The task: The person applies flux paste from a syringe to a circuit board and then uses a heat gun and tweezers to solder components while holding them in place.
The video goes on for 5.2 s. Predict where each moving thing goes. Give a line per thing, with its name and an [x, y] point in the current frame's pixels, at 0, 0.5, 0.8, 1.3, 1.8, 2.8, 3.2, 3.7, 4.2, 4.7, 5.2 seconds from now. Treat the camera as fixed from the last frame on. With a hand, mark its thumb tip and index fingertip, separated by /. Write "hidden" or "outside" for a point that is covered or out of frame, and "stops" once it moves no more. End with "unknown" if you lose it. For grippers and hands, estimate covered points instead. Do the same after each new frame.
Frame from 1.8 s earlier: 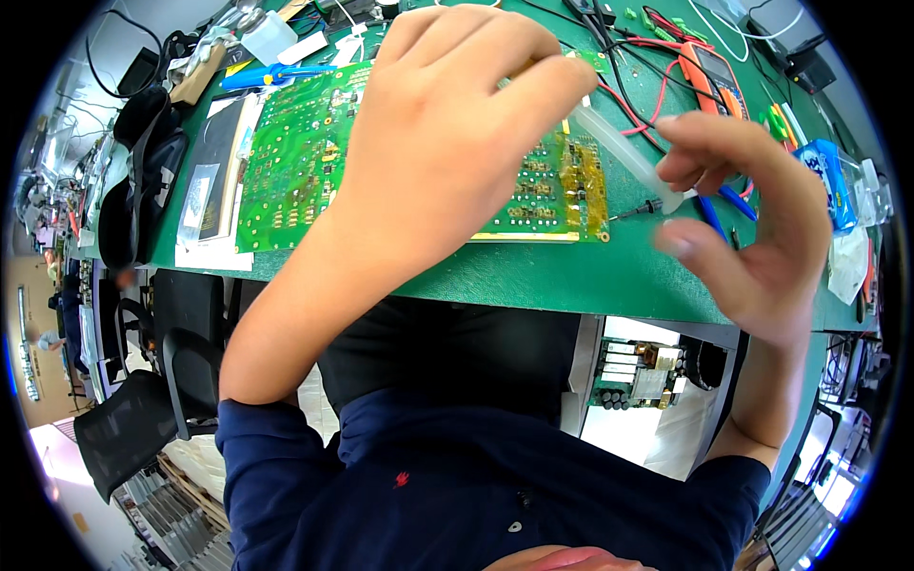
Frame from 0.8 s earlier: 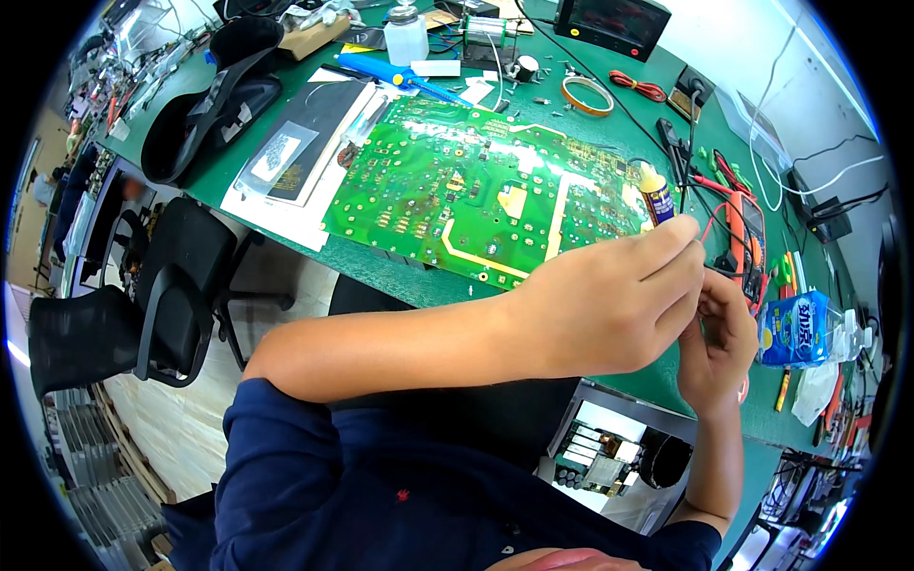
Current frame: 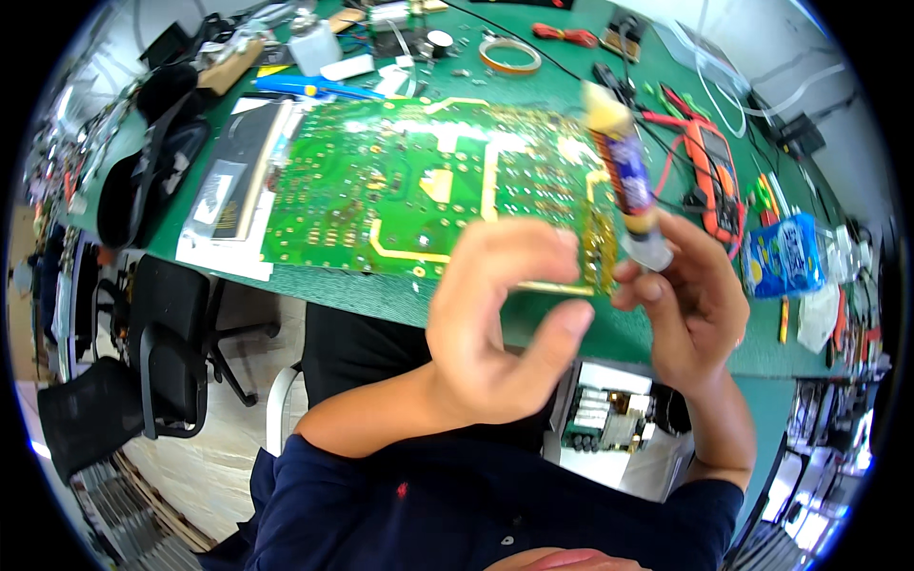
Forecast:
flux paste syringe: [633, 193] [507, 220] [530, 271] [526, 304] [538, 321] [546, 330] [563, 307] [568, 303] [566, 301] [557, 303] [550, 307]
small translucent syringe cap: hidden [668, 291] [662, 287] [668, 285] [682, 271] [675, 240] [658, 234] [653, 243] [644, 251] [632, 267] [628, 277]
left hand: [587, 321]/[573, 241] [497, 226]/[531, 224] [529, 298]/[530, 279] [521, 329]/[520, 297] [532, 344]/[530, 310] [532, 350]/[534, 316] [548, 331]/[544, 296] [553, 326]/[547, 291] [550, 325]/[542, 291] [538, 325]/[537, 293] [530, 328]/[531, 292]
right hand: [637, 276]/[650, 212] [693, 276]/[707, 265] [666, 300]/[683, 288] [675, 300]/[675, 280] [673, 294]/[683, 250] [675, 259]/[677, 226] [679, 235]/[660, 213] [678, 249]/[658, 222] [661, 264]/[650, 235] [636, 283]/[644, 259] [635, 298]/[642, 257]

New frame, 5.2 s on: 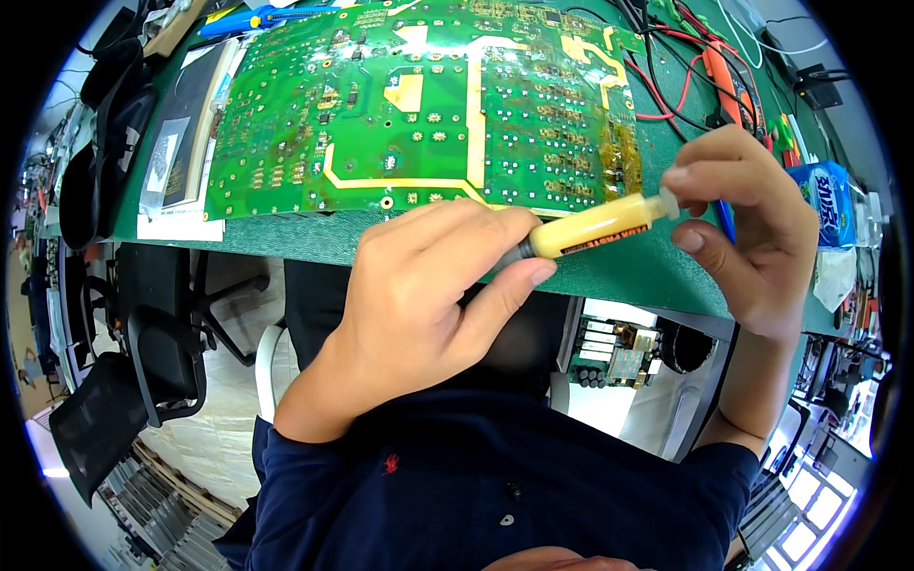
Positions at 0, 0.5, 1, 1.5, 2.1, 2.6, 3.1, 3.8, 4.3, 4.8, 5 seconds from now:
flux paste syringe: [560, 238] [581, 241] [249, 20] [191, 56] [166, 88] stops
small translucent syringe cap: [667, 204] [673, 227] outside hidden hidden hidden hidden hidden hidden hidden hidden
black tweezers: hidden hidden hidden hidden [511, 2] [511, 2] [511, 2] [511, 2] [511, 2] [511, 2] outside
black and silver test probe: [682, 195] [682, 195] [682, 195] [682, 195] [682, 195] [682, 195] [682, 195] [691, 188] [697, 183] stops
left hand: [536, 267]/[535, 221] [539, 276]/[538, 227] [222, 68]/[211, 58] [176, 61]/[168, 71] [313, 204]/[275, 165] [312, 189]/[277, 162] [306, 189]/[278, 162] [333, 191]/[303, 165] [331, 194]/[302, 172] [334, 190]/[306, 168] [338, 194]/[311, 168]
right hand: [676, 233]/[681, 178] [666, 226]/[685, 220] [717, 198]/[716, 155] unknown

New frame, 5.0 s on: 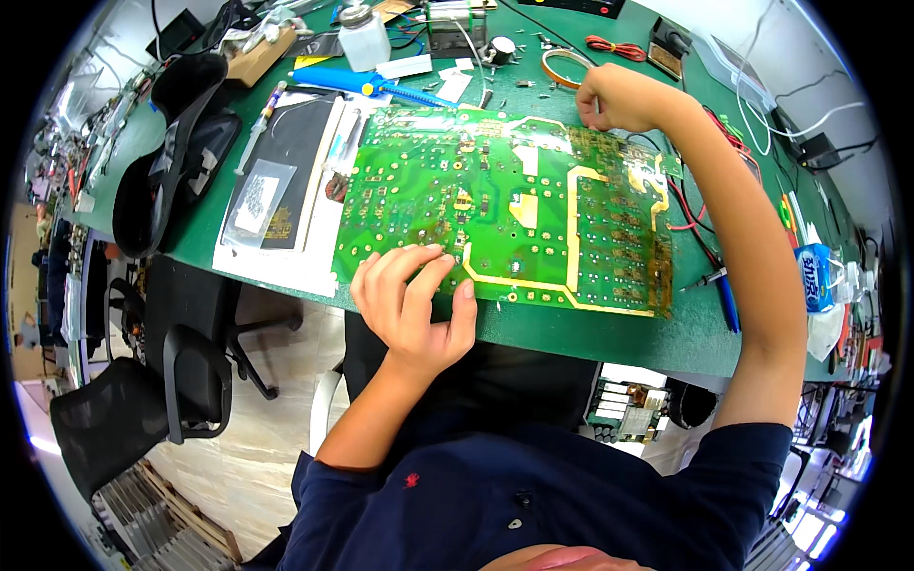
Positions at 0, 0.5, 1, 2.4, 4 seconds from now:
black tweezers: [592, 106] [602, 49] [574, 279] [489, 277] [449, 365]
left hand: [461, 280]/[444, 257] [456, 276]/[440, 252] [581, 282]/[590, 250] [493, 287]/[487, 264] [445, 365]/[435, 319]
right hand: [597, 124]/[593, 120] [644, 69]/[644, 66] [631, 300]/[641, 280] unknown

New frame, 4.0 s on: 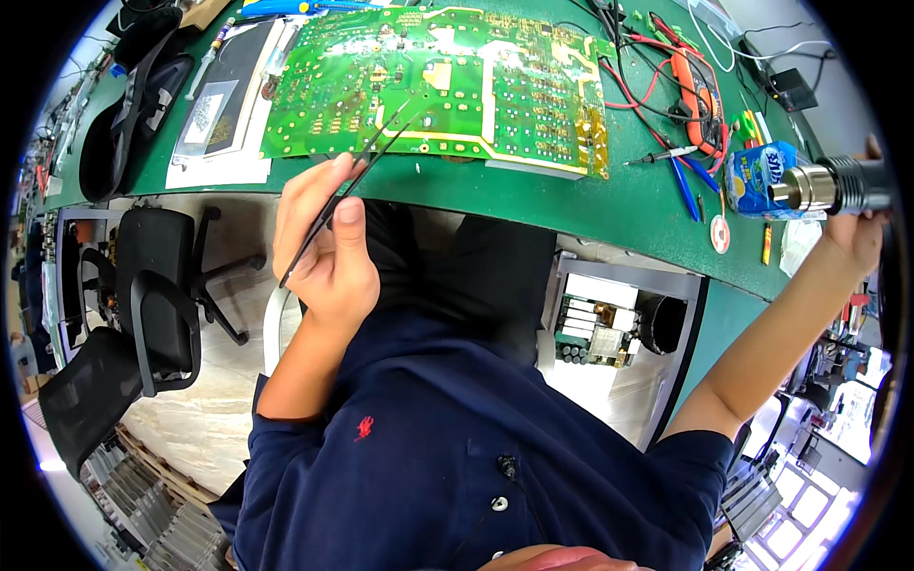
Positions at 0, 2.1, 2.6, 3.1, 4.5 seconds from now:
black tweezers: [347, 190] [467, 120] [459, 120] stops
black heat gun: [843, 187] hidden [702, 140] [690, 130] [679, 123]
left hand: [348, 198]/[340, 155] [461, 131]/[429, 96] [458, 127]/[425, 97] [459, 124]/[426, 93] [444, 125]/[423, 88]

